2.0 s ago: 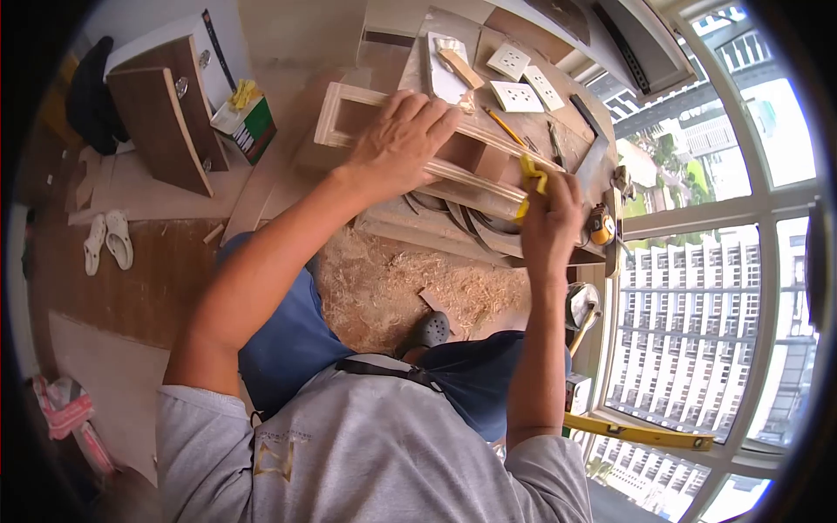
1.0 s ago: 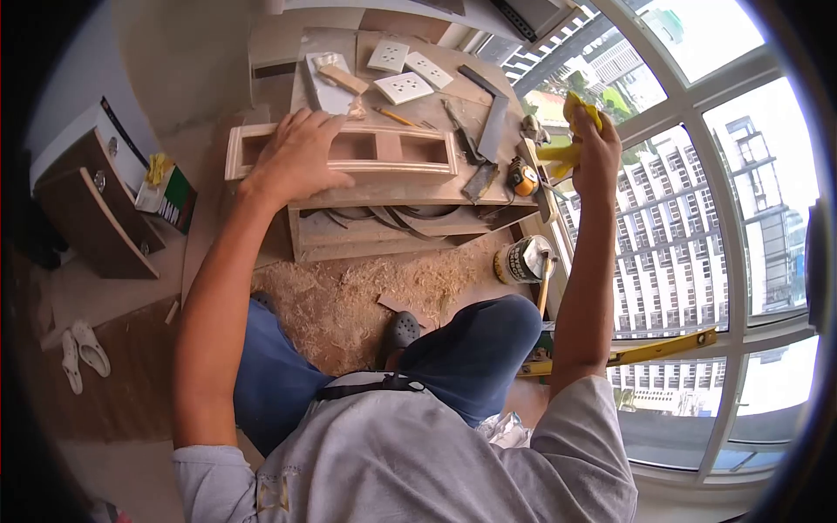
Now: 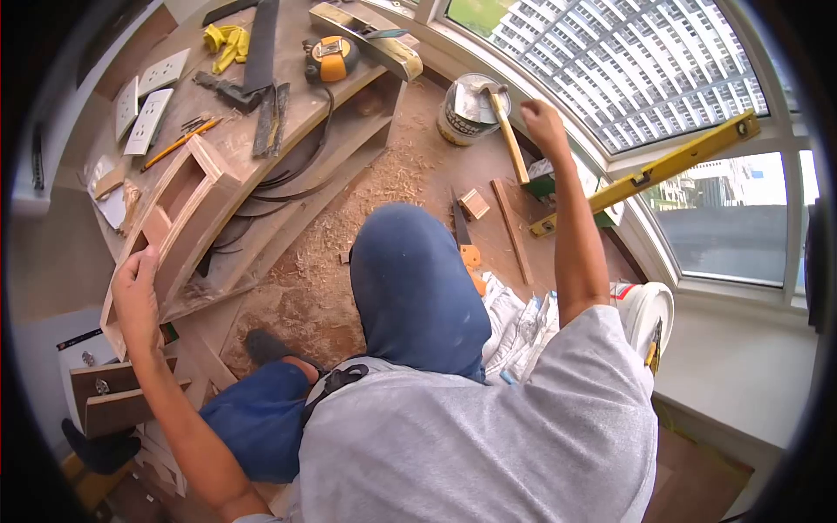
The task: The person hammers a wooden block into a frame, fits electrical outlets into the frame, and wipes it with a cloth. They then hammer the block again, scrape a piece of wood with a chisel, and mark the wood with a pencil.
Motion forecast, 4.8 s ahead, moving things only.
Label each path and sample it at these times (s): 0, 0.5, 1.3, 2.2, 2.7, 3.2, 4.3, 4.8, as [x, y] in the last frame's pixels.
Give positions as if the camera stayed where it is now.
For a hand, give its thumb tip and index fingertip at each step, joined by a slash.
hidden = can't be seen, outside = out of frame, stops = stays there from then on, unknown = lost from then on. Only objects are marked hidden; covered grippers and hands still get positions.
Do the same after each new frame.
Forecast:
long plywood frame: [163, 235] [160, 251] [154, 258] [155, 261] [155, 261] [156, 259] [155, 256] [162, 252]
claw hammer with wooden handle: [506, 128] [508, 111] [142, 211] [133, 194] [129, 209] [138, 197] [276, 169] [283, 167]
left hand: [149, 243]/[159, 252] [149, 234]/[157, 241] [154, 242]/[159, 268] [156, 240]/[160, 261] [156, 240]/[160, 259] [156, 240]/[161, 256] [136, 244]/[143, 255] [141, 217]/[138, 225]
right hand: [519, 99]/[522, 101] [499, 127]/[505, 131] [175, 204]/[159, 185] [168, 193]/[152, 175] [163, 206]/[147, 188] [174, 193]/[155, 175] [287, 201]/[282, 184] [294, 193]/[287, 178]

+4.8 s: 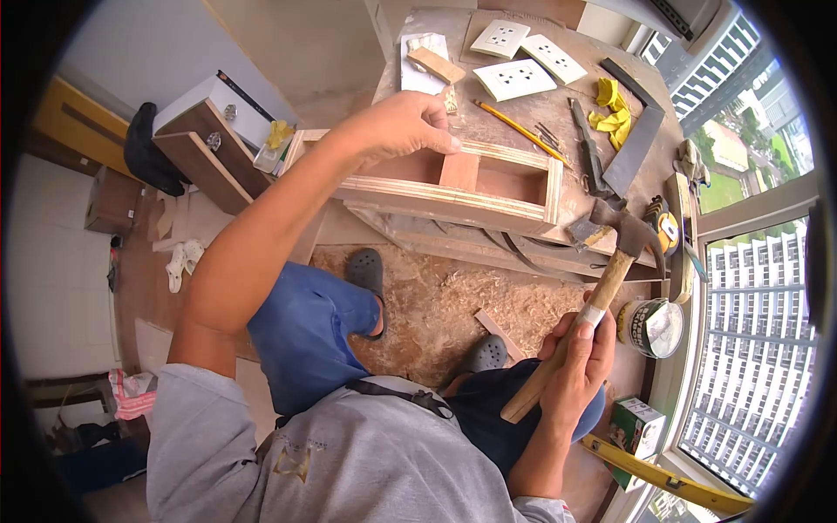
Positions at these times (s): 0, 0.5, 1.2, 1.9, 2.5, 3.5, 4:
long plywood frame: [425, 177] [427, 175] [424, 172] [424, 172] [414, 196] [422, 182] [421, 184]
claw hammer with wooden handle: [602, 294] [606, 297] [607, 306] [575, 344] [577, 374] [692, 409] [715, 201]
left hand: [457, 142]/[441, 138] [481, 151]/[453, 143] [431, 91]/[426, 107] [380, 203]/[360, 110] [391, 206]/[391, 165] [402, 211]/[405, 152] [403, 216]/[398, 157]
right hand: [588, 318]/[585, 293] [592, 320]/[588, 298] [592, 320]/[590, 296] [582, 328]/[584, 306] [588, 342]/[593, 321] [671, 383]/[695, 353] [711, 208]/[713, 180]

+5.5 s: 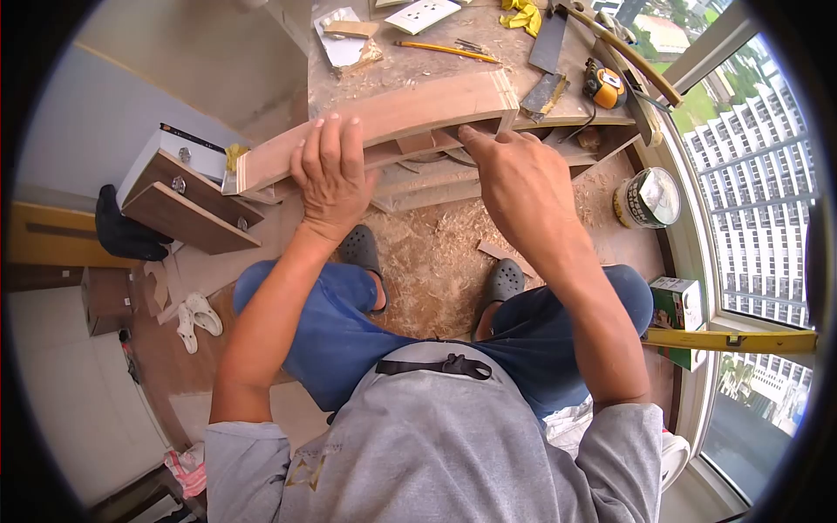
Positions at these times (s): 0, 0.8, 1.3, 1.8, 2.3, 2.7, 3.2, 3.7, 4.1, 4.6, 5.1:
long plywood frame: [377, 128] [377, 124] [377, 124] [373, 115] [369, 106] [369, 97] [370, 103] [371, 100] stops
yellow cloth: [521, 16] [521, 16] [521, 16] [521, 16] [521, 16] [521, 16] [521, 16] [521, 16] [521, 16] [536, 20] [572, 20]
black-handled chisel: [463, 135] [443, 130] [443, 137] [482, 150] [468, 153] [494, 170] [501, 164] [514, 164] [584, 74] [626, 43] [616, 61]
left hand: [369, 163]/[357, 116] [370, 159]/[360, 116] [370, 157]/[361, 116] [374, 151]/[353, 85] [382, 135]/[351, 66] [376, 129]/[346, 61] [379, 119]/[386, 90] [380, 114]/[387, 88] [368, 103]/[357, 85] [536, 8]/outside [580, 7]/[577, 7]
right hand: [493, 161]/[482, 144] [478, 140]/[474, 142] [472, 164]/[473, 172] [499, 172]/[491, 153] [474, 132]/[459, 122] [493, 150]/[478, 135] [495, 147]/[483, 133] [516, 149]/[504, 131] [591, 88]/[582, 63] [627, 58]/[627, 43] [617, 57]/[616, 43]

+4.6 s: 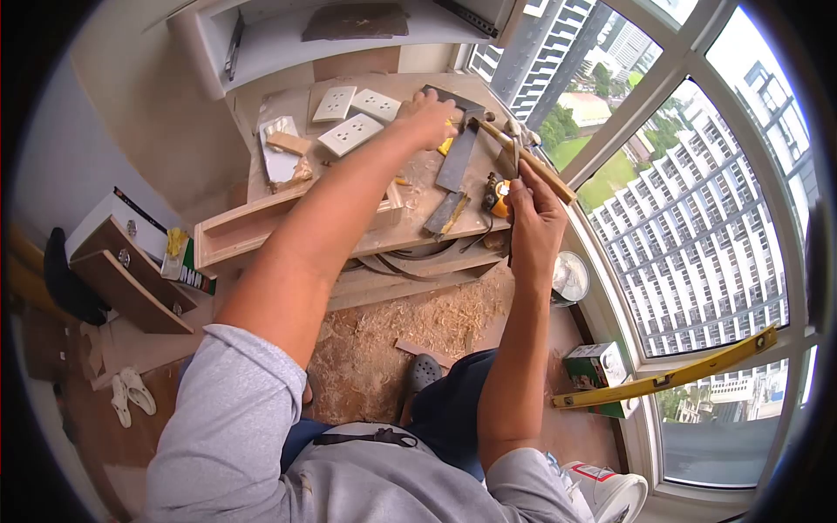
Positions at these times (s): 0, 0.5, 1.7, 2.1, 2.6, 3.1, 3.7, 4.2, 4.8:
yellow cloth: [449, 136] [473, 144] [446, 123] stops
black-handled chisel: [517, 163] [509, 179] [518, 163] [465, 152] [421, 145] stops
thin wood strip: [421, 352] [421, 352] [421, 352] [421, 352] [421, 352] [421, 352] [426, 352] [448, 320] [482, 285]
left hand: [448, 127]/[445, 108] [478, 137]/[477, 136] [424, 112]/[409, 65] [262, 259]/[250, 206] [205, 241]/[194, 209] [118, 318]/[95, 302] [122, 385]/[101, 389] [126, 389]/[103, 385] [394, 348]/[399, 295]
right hand: [515, 179]/[518, 162] [508, 177]/[510, 161] [514, 160]/[513, 145] [428, 115]/[433, 118] [608, 278]/[607, 277] [474, 380]/[474, 377] [463, 361]/[462, 358] [475, 337]/[475, 337] [540, 304]/[529, 314]

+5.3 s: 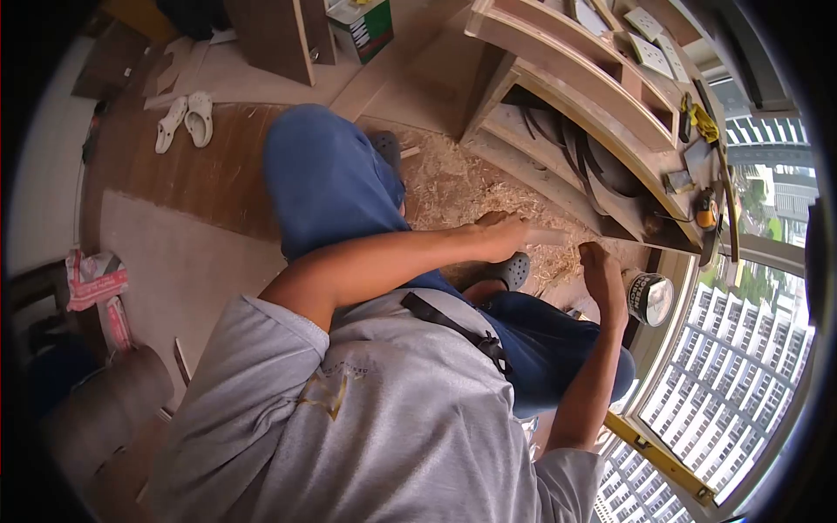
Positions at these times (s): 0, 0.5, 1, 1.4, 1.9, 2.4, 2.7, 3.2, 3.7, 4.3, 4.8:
claw hammer with wooden handle: [726, 190] [726, 190] [726, 190] [726, 190] [726, 190] [726, 190] [726, 190] [726, 190] [726, 190] [744, 177] [741, 214]
black-handled chisel: [685, 118] [685, 118] [685, 118] [685, 118] [685, 118] [685, 118] [685, 118] [685, 118] [685, 118] [685, 118] [713, 108]
thin wood strip: [547, 237] [507, 227] [472, 219] stops
short plywood block: hidden hidden hidden hidden [376, 37] [522, 200] [511, 193] [504, 200] [497, 202] [500, 194] [520, 153]
left hand: [521, 244]/[522, 227] [466, 208]/[467, 191] [437, 94]/[434, 85] [412, 85]/[407, 80] outside/[421, 19] [519, 156]/[554, 175] [510, 133]/[535, 176] [515, 156]/[530, 198] [520, 160]/[530, 179] [521, 144]/[523, 177] [541, 171]/[539, 152]
right hand: [588, 245]/[586, 249] [551, 228]/[553, 224] [538, 220]/[538, 212] [541, 215]/[545, 210] [559, 191]/[556, 184] [557, 171]/[570, 125] [565, 170]/[559, 143] [548, 179]/[547, 151] [698, 193]/[692, 186] [749, 186]/[738, 180] [718, 131]/[709, 132]

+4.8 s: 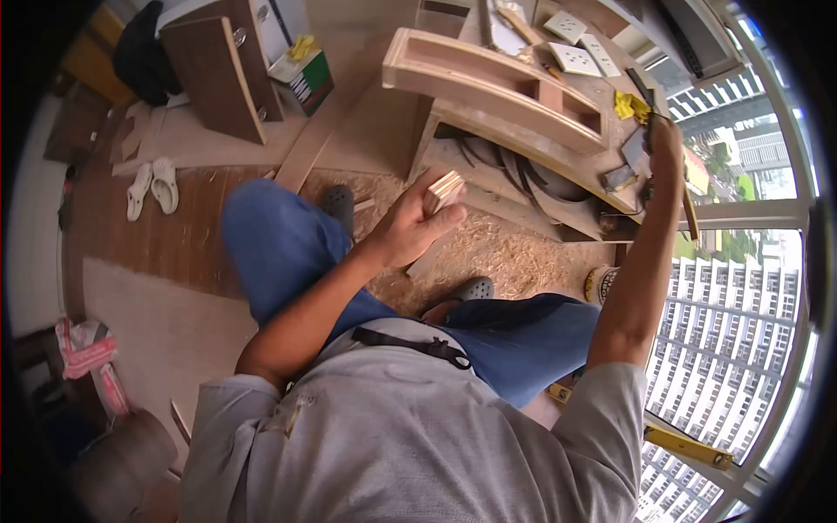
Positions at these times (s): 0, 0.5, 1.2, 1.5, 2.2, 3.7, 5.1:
black-handled chisel: [645, 94] [517, 294] [472, 317] [474, 316] [469, 318] [463, 322] [474, 297]
short plywood block: [442, 195] [458, 224] [443, 234] [445, 236] [442, 240] [435, 250] [426, 260]
left hand: [462, 208]/[461, 189] [483, 275]/[479, 209] [469, 293]/[459, 227] [470, 290]/[462, 228] [468, 292]/[455, 229] [466, 279]/[445, 249] [419, 198]/[451, 229]
right hand: [654, 116]/[644, 119] [529, 286]/[509, 260] [470, 283]/[448, 252] [470, 282]/[450, 257] [465, 284]/[438, 265] [463, 283]/[435, 273] [481, 254]/[459, 243]

